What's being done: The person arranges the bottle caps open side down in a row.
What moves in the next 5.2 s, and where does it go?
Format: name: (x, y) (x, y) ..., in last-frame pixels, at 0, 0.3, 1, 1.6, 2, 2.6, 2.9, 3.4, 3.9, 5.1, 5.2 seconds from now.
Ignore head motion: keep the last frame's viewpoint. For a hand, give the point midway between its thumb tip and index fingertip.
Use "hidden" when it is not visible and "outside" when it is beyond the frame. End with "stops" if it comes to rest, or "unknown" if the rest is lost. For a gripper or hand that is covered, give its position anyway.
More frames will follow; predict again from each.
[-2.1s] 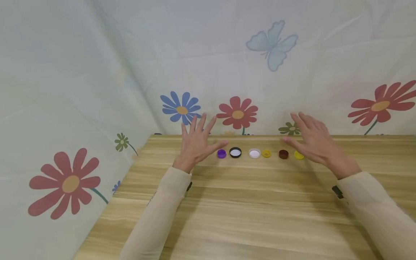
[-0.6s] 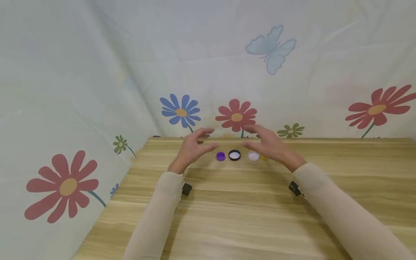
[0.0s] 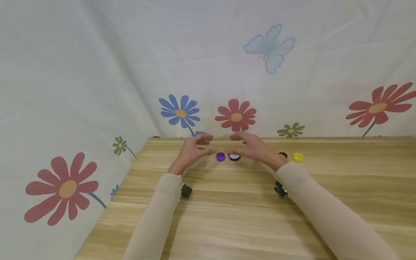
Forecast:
purple bottle cap: (220, 156) (220, 156) (220, 156) (220, 156) (220, 156) (219, 150) stops
left hand: (210, 143) (210, 145) (211, 151) (213, 154) (213, 155) (212, 151) stops
right hand: (226, 144) (222, 147) (218, 152) (217, 155) (217, 155) (215, 150) stops

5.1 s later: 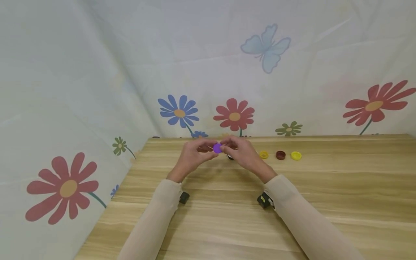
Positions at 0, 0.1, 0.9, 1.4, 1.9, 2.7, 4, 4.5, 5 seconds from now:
purple bottle cap: (218, 148) (217, 149) (217, 155) (216, 160) (216, 165) (214, 168) stops
left hand: (213, 148) (214, 149) (213, 155) (212, 160) (211, 165) (209, 169) (212, 152) (218, 146) (224, 146)
right hand: (216, 146) (216, 146) (215, 155) (215, 161) (214, 165) (213, 168) (217, 156) (225, 148) (229, 147)

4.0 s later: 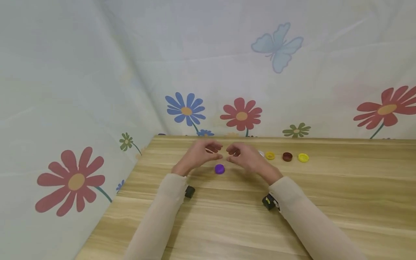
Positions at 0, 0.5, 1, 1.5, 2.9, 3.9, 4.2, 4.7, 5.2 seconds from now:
black bottle cap with white liner: (238, 155) (238, 155) (238, 155) (238, 155) (236, 154) (236, 144) stops
left hand: (218, 151) (224, 145) (229, 146) (229, 148) (230, 152) (228, 144) (228, 143) stops
right hand: (223, 155) (231, 148) (235, 147) (236, 150) (234, 152) (235, 145) (235, 144) stops

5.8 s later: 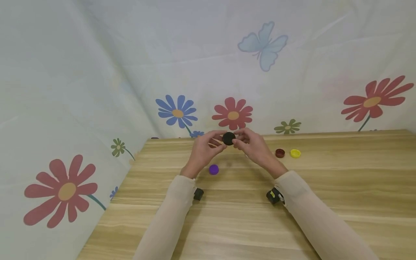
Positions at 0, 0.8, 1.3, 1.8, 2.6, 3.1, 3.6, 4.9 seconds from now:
black bottle cap with white liner: (229, 139) (229, 141) (229, 144) (229, 151) (229, 160) (228, 164) (228, 167) (228, 169)
left hand: (222, 139) (222, 141) (223, 146) (222, 153) (222, 161) (222, 165) stops
right hand: (229, 138) (227, 141) (227, 144) (225, 152) (226, 161) (226, 165) (226, 167) (225, 168)

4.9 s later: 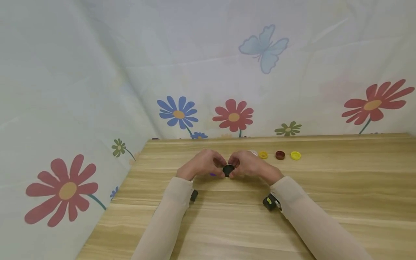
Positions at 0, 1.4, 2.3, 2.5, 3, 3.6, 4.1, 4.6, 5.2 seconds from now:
white bottle cap: hidden (251, 156) (251, 156) (251, 156) (251, 156) (250, 156) (246, 151) (247, 149) (247, 147)
left hand: (221, 170) (240, 147) (242, 150) (242, 151) (243, 154) (243, 155) (239, 150) stops
right hand: (225, 169) (245, 146) (249, 151) (250, 152) (249, 154) (248, 154) (244, 150) stops

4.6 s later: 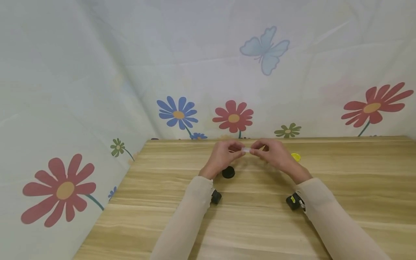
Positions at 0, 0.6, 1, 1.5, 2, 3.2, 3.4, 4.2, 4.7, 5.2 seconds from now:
white bottle cap: (246, 150) (247, 148) (247, 149) (248, 149) (247, 149) (249, 153) (249, 156) (248, 163) (248, 165) (247, 168)
left hand: (240, 150) (240, 149) (240, 148) (241, 148) (242, 149) (242, 155) (242, 157) (241, 164) (241, 166) (242, 169)
right hand: (246, 151) (247, 149) (248, 148) (247, 147) (246, 149) (245, 156) (245, 157) (245, 165) (245, 167) (244, 169)

